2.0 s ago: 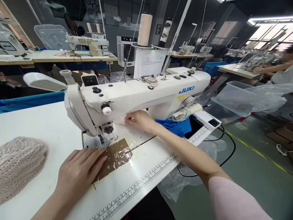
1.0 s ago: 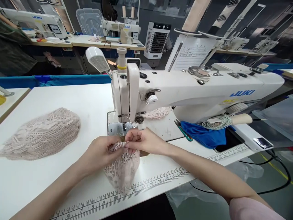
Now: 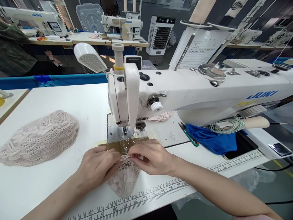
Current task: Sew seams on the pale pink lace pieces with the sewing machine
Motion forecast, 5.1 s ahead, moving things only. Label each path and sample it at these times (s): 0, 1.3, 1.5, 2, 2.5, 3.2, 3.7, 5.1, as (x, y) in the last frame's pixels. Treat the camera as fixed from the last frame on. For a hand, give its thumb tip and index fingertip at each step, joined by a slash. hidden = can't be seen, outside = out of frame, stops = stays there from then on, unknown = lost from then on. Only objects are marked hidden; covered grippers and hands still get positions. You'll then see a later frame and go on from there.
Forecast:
pale pink lace piece: (124, 175) (126, 178) (126, 178) (128, 181) (127, 182) (130, 167) (131, 160) (132, 157)
left hand: (120, 156)/(118, 161) (124, 160)/(133, 153) (119, 160)/(128, 156) (121, 161)/(128, 161) (123, 162)/(130, 158) (125, 149)/(125, 140) (127, 149)/(131, 140) (129, 148)/(130, 137)
right hand: (132, 155)/(130, 157) (133, 165)/(135, 167) (135, 167)/(136, 169) (135, 168)/(136, 169) (135, 170)/(136, 172) (128, 139)/(129, 139) (132, 139)/(131, 138) (133, 138)/(129, 134)

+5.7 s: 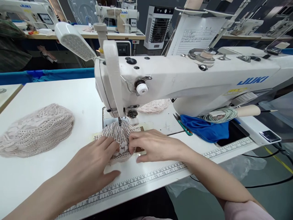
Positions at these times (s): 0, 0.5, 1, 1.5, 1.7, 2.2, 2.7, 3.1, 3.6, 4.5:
pale pink lace piece: (120, 139) (121, 133) (119, 129) (118, 132) (118, 132) (117, 128) (116, 126) (117, 125) (117, 126) (113, 122)
left hand: (117, 163)/(118, 155) (110, 137)/(116, 145) (120, 134)/(111, 144) (118, 147)/(126, 140) (118, 147)/(125, 139) (117, 141)/(124, 134) (116, 137)/(123, 128) (121, 133)/(123, 135) (119, 142)/(123, 140) (117, 135)/(125, 130)
right hand: (136, 155)/(135, 154) (131, 143)/(129, 141) (130, 128)/(125, 128) (130, 140)/(130, 145) (130, 139)/(131, 144) (129, 134)/(129, 138) (131, 128)/(127, 132) (124, 129)/(124, 130) (126, 136)/(126, 139) (127, 128)/(126, 132)

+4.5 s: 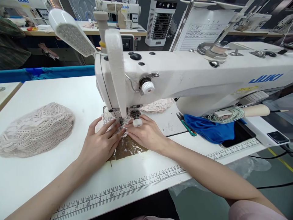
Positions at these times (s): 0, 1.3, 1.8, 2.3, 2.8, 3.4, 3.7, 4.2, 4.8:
pale pink lace piece: (114, 122) (110, 119) (108, 118) (109, 117) (109, 118) (118, 146) (125, 148) (128, 147) (129, 144)
left hand: (119, 136)/(127, 130) (120, 137)/(125, 130) (120, 136)/(125, 128) (120, 135)/(124, 127) (112, 134)/(112, 125) (112, 136)/(122, 129) (121, 141)/(126, 133) (124, 143)/(127, 133) (124, 142)/(126, 131)
right hand: (129, 128)/(127, 132) (127, 132)/(125, 131) (128, 129)/(126, 128) (128, 129)/(127, 128) (130, 128)/(127, 127) (126, 137)/(125, 135) (127, 132)/(127, 128) (129, 129)/(127, 126) (129, 129)/(129, 126)

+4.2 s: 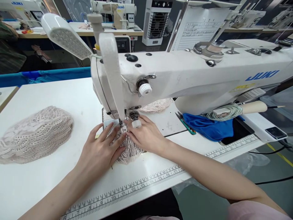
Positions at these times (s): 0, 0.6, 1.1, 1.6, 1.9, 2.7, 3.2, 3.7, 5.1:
pale pink lace piece: (128, 149) (129, 146) (123, 139) (125, 136) (125, 136) (124, 136) (124, 137) (122, 134) (116, 125)
left hand: (124, 144)/(127, 134) (124, 143)/(126, 132) (123, 157)/(125, 146) (119, 146)/(124, 132) (118, 143)/(122, 134) (116, 140)/(123, 130) (116, 142)/(125, 135) (116, 141)/(125, 132) (119, 140)/(123, 132)
right hand: (128, 131)/(126, 127) (128, 131)/(128, 127) (126, 146)/(128, 138) (131, 137)/(127, 142) (132, 138)/(127, 143) (132, 136)/(127, 140) (131, 135)/(125, 137) (129, 136)/(125, 137) (126, 136)/(125, 133)

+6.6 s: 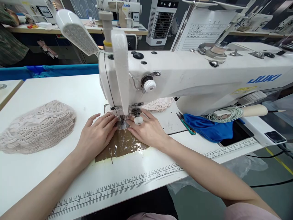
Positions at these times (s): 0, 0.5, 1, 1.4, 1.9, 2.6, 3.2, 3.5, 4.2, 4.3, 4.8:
pale pink lace piece: (112, 115) (114, 139) (117, 151) (114, 152) (114, 148) (113, 149) (113, 152) (114, 153) (115, 157) stops
left hand: (116, 127)/(119, 118) (128, 164)/(138, 162) (109, 137)/(106, 143) (109, 138)/(119, 132) (124, 142)/(114, 150) (119, 144)/(119, 139) (119, 144)/(120, 141) (118, 146)/(121, 141) (119, 150)/(125, 144) (120, 149)/(122, 146) (122, 151)/(125, 148)
right hand: (129, 126)/(127, 124) (130, 127)/(129, 128) (124, 145)/(136, 143) (119, 148)/(124, 143) (125, 141)/(124, 135) (127, 138)/(125, 141) (125, 142)/(123, 142) (126, 142)/(123, 142) (129, 144)/(129, 149) (128, 145)/(127, 148) (129, 150)/(131, 156)

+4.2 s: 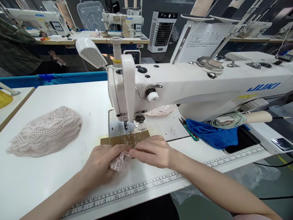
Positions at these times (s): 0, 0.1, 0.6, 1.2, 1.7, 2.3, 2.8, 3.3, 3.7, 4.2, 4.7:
pale pink lace piece: (120, 162) (120, 162) (120, 162) (122, 152) (119, 144) (119, 142) (118, 142) (119, 141) (118, 133) (120, 132) (120, 131)
left hand: (124, 155)/(130, 149) (124, 154)/(127, 151) (127, 157)/(129, 154) (126, 146)/(129, 136) (129, 146)/(132, 136) (128, 143)/(130, 132) (128, 143)/(130, 133) (128, 145)/(128, 135) (112, 145)/(118, 149) (127, 135)/(128, 132) (124, 142)/(128, 138)
right hand: (133, 149)/(133, 154) (133, 151)/(132, 154) (134, 155)/(135, 161) (132, 135)/(131, 137) (137, 135)/(129, 132) (137, 135)/(132, 132) (137, 134)/(132, 131) (137, 134)/(128, 130) (134, 136)/(130, 139) (131, 129)/(130, 130) (134, 136)/(133, 140)

